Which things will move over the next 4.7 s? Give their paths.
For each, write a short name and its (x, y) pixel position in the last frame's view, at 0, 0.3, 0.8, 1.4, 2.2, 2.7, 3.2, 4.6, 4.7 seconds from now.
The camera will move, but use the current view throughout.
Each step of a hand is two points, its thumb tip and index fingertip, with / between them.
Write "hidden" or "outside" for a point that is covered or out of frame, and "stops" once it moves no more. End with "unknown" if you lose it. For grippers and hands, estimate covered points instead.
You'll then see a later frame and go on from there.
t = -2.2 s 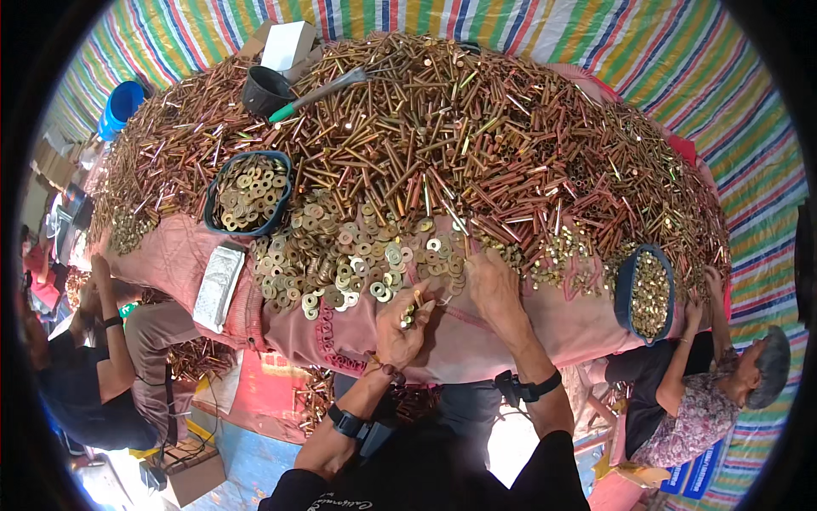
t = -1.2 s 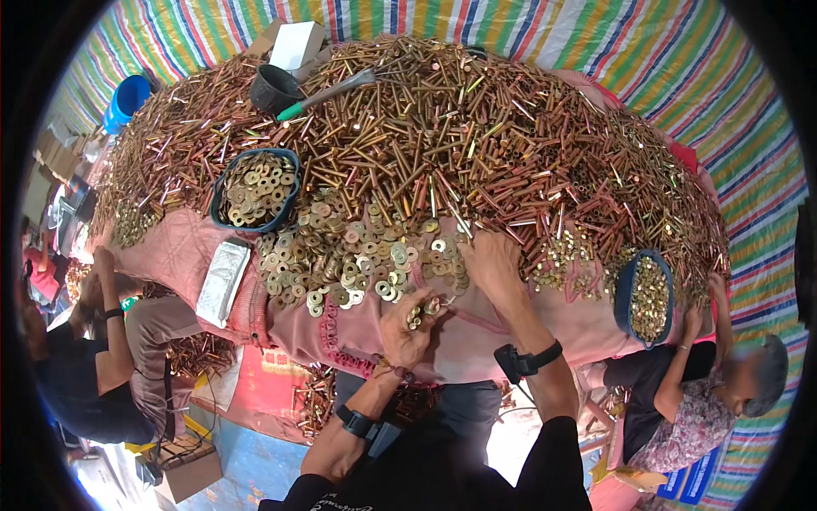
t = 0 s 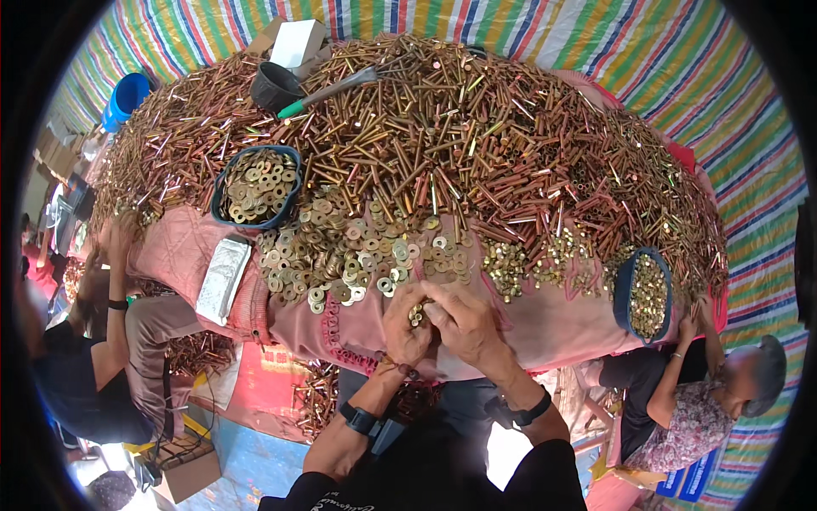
right hand: (435, 303)/(430, 282) (477, 245)/(487, 244) (483, 241)/(487, 242) (466, 264)/(466, 256) (434, 297)/(434, 283) (433, 303)/(440, 286) (432, 305)/(444, 292) (449, 270)/(454, 271) (447, 279)/(452, 278)

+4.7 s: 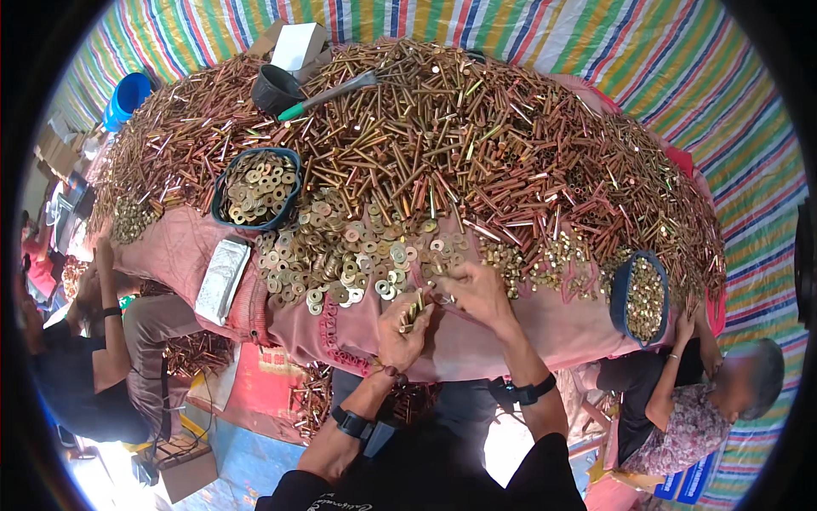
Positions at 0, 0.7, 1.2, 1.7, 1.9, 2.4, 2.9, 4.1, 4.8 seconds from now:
flat brass washer: hidden (431, 299) (416, 305) (417, 305) (420, 307) hidden hidden hidden hidden
left hand: (428, 308)/(425, 290) (427, 314)/(427, 303) (418, 317)/(417, 303) (421, 312)/(418, 310) (422, 314)/(420, 308) (425, 315)/(417, 298) (423, 312)/(418, 303) (430, 318)/(426, 307) (425, 319)/(428, 310)
right hand: (444, 281)/(449, 281) (438, 289)/(436, 301) (428, 306)/(433, 299) (441, 287)/(452, 255) (450, 282)/(472, 238) (428, 302)/(423, 278) (434, 287)/(438, 276) (440, 308)/(433, 297) (430, 317)/(437, 300)

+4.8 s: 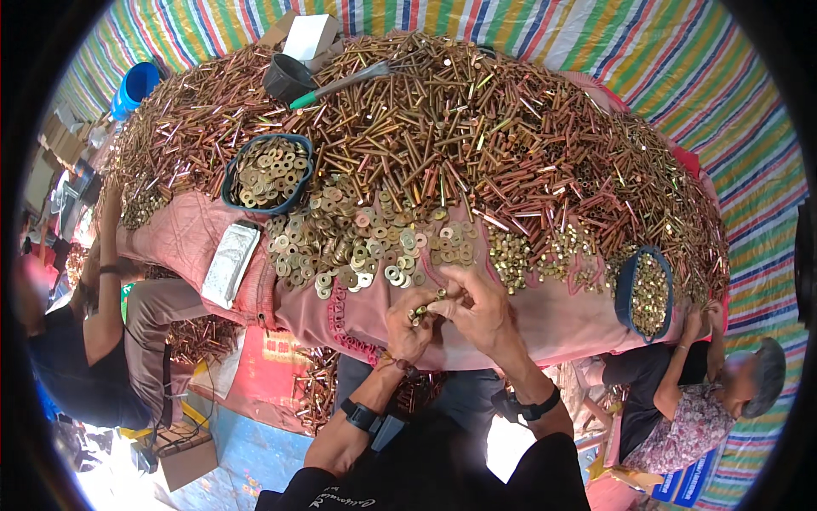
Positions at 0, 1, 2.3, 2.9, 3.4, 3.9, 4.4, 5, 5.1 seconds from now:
left hand: (432, 306)/(436, 296) (434, 310)/(436, 298) (449, 296)/(445, 293) (436, 306)/(440, 292) (433, 304)/(436, 278) (437, 305)/(442, 285) (434, 307)/(441, 284) (435, 301)/(432, 288) (436, 301)/(431, 288)
right hand: (439, 303)/(446, 286) (433, 309)/(447, 296) (468, 266)/(468, 269) (448, 283)/(447, 285) (480, 222)/(483, 225) (489, 246)/(489, 239) (446, 286)/(451, 269) (488, 231)/(490, 228) (486, 228)/(489, 229)

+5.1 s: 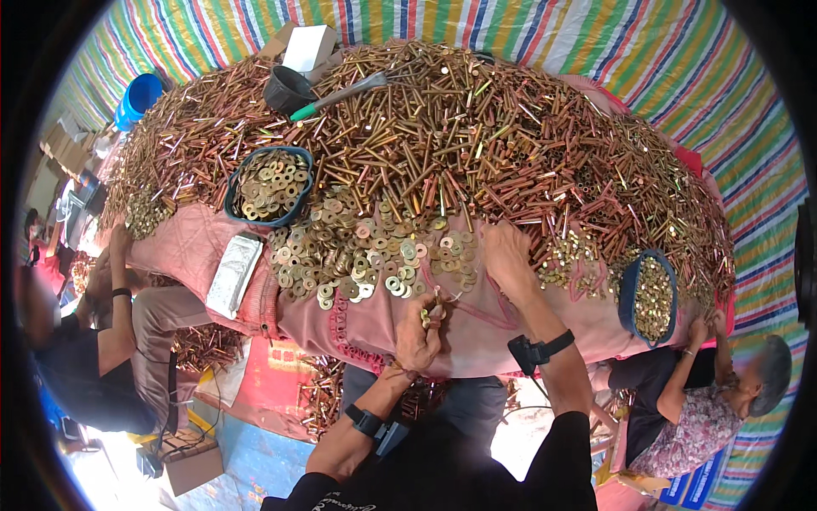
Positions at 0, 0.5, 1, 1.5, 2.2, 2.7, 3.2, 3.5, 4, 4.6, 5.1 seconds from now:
flat brass washer: hidden hidden hidden hidden hidden hidden hidden hidden hidden (460, 297) (433, 318)
right hand: (487, 236)/(490, 237) (461, 282)/(455, 273) (449, 296)/(445, 280) (440, 302)/(452, 289) (444, 303)/(453, 289) (443, 307)/(454, 297) (445, 308)/(458, 301) (455, 299)/(463, 294) (463, 297)/(467, 292) (469, 296)/(464, 304) (505, 281)/(507, 271)

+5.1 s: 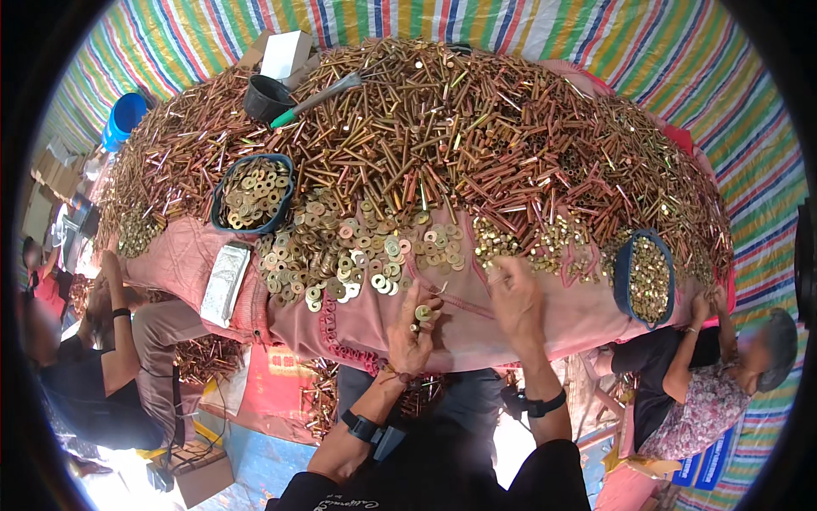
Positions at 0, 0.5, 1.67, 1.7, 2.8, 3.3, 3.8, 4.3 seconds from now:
left hand: (429, 313)/(419, 281) (433, 314)/(431, 291) (428, 312)/(427, 294) (428, 312)/(428, 295) (431, 322)/(433, 301) stops
right hand: (493, 271)/(495, 261) (521, 251)/(525, 242) (479, 269)/(485, 262) (478, 268)/(485, 262) (432, 311)/(429, 296) (427, 317)/(434, 302) stops

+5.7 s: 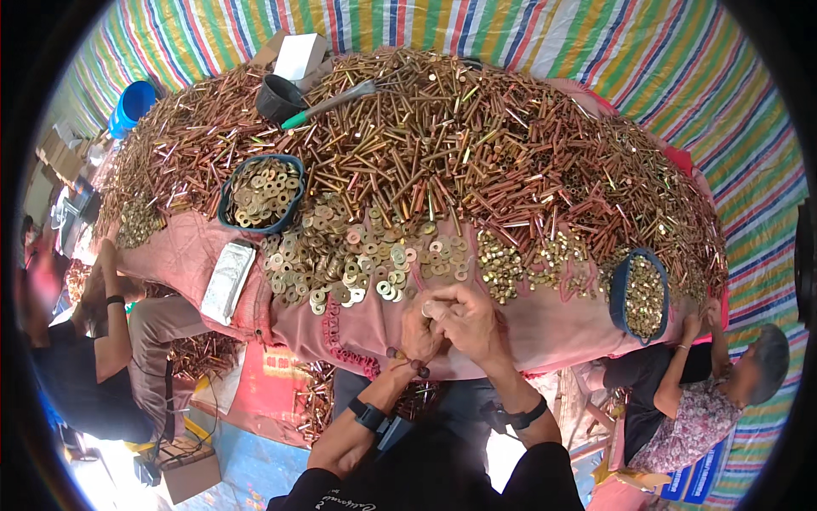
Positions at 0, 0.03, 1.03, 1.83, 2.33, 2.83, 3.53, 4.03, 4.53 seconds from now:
left hand: (444, 311)/(445, 291) (443, 312)/(444, 290) (435, 319)/(437, 307) (438, 320)/(440, 304) (440, 326)/(432, 300) (435, 321)/(436, 309) stops
right hand: (430, 302)/(430, 300) (430, 302)/(431, 298) (491, 232)/(491, 224) (444, 292)/(450, 274) (440, 319)/(441, 302) (481, 271)/(483, 262) (478, 270)/(475, 263) (461, 296)/(462, 287) (434, 317)/(435, 307)

